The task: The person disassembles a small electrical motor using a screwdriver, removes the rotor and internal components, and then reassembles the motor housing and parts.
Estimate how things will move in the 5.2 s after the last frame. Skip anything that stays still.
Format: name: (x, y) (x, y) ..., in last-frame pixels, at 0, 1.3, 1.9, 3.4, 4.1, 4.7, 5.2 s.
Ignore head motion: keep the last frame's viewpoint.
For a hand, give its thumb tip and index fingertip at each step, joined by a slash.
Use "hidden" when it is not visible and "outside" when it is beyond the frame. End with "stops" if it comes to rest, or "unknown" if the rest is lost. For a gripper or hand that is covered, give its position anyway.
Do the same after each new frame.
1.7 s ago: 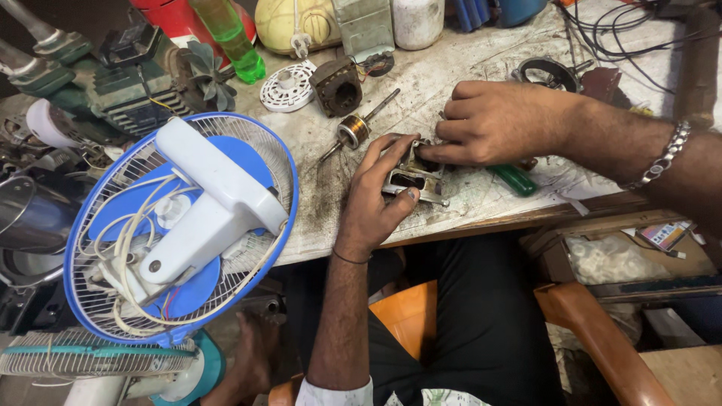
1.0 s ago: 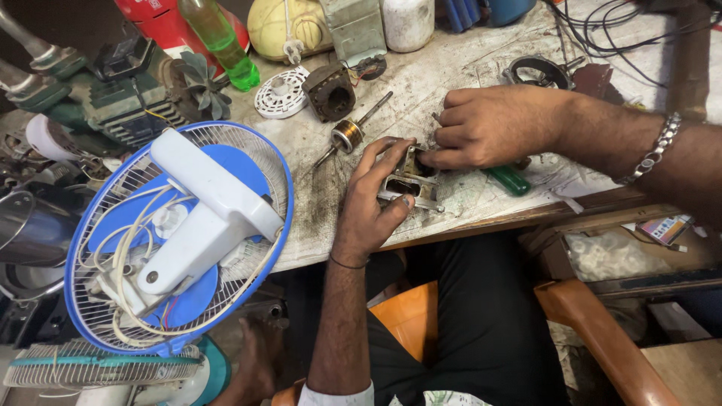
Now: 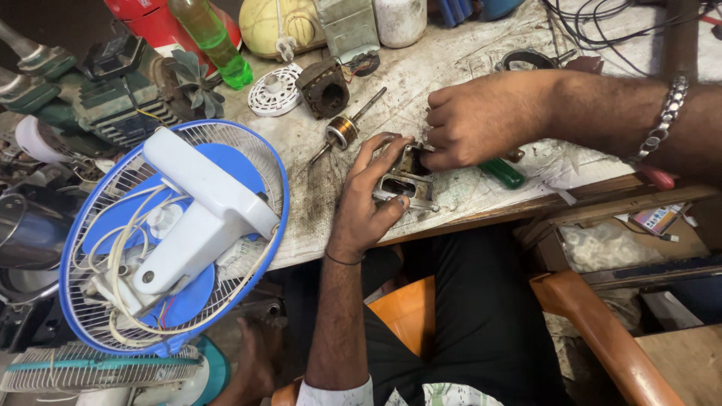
metal motor end housing with gearbox: (407, 178) (413, 183) (392, 170) (382, 160) stops
left hand: (409, 204)/(409, 138) (422, 213)/(413, 145) (411, 200)/(373, 134) (405, 190)/(343, 130) (403, 196)/(346, 134) (381, 183)/(345, 137) (372, 182)/(349, 143)
right hand: (461, 140)/(432, 147) (452, 185)/(430, 169) (465, 167)/(434, 150) (482, 159)/(490, 96) (461, 155)/(471, 85) (457, 147)/(480, 78) (453, 140)/(492, 75)

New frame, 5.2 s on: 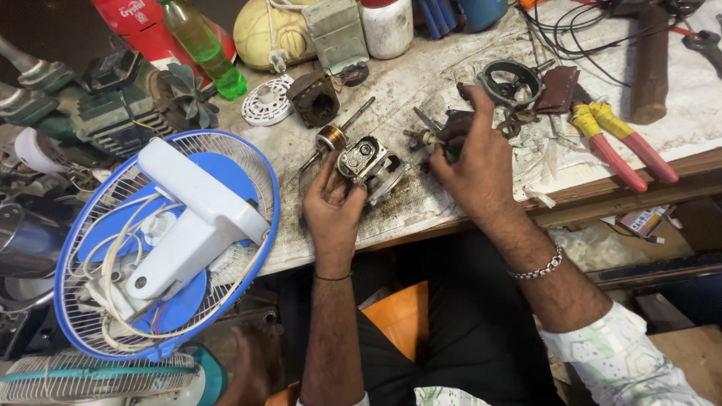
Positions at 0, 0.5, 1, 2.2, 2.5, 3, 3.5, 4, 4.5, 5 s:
small metal shaft with plastic gear: (426, 138) (426, 128) (405, 172) (357, 155) (356, 154) (347, 160) (349, 159) (349, 161) (360, 161) (364, 160)
left hand: (360, 188)/(338, 151) (369, 186)/(327, 148) (400, 190)/(392, 169) (386, 189)/(386, 180) (383, 190)/(381, 179) (374, 190)/(368, 176) (379, 192)/(375, 182) (379, 194)/(369, 175) (388, 198)/(380, 183) (395, 197)/(381, 179)
right hand: (437, 147)/(470, 85) (444, 130)/(493, 73) (421, 180)/(444, 114) (422, 210)/(393, 139) (417, 213)/(387, 144) (411, 217)/(380, 151) (422, 204)/(398, 145) (421, 206)/(390, 164) (424, 213)/(395, 155) (430, 212)/(398, 157)

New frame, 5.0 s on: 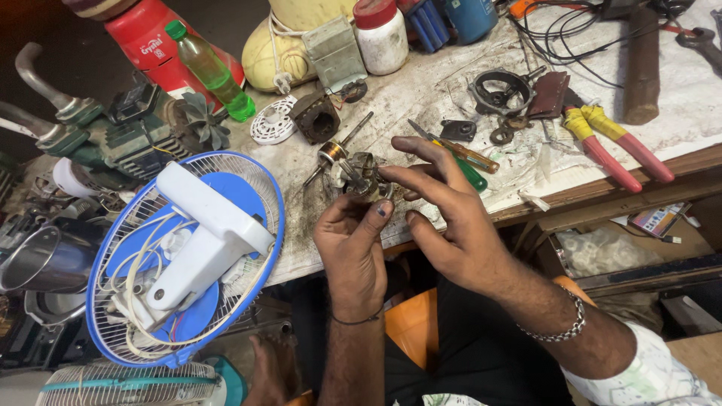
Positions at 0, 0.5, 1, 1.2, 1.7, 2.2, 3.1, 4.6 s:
small metal shaft with plastic gear: (353, 175) (357, 175) (358, 176) (358, 176) (358, 176) (363, 178) stops
left hand: (387, 208)/(372, 191) (390, 207)/(373, 192) (390, 208)/(375, 189) (391, 205)/(373, 189) (385, 206)/(368, 192) (382, 205)/(365, 192) (379, 204)/(359, 199) (387, 204)/(367, 197)
right hand: (417, 221)/(383, 171) (420, 219)/(387, 174) (427, 217)/(389, 169) (422, 223)/(383, 172) (428, 220)/(387, 181) (426, 230)/(385, 184) (423, 234)/(386, 186) (425, 225)/(391, 173)

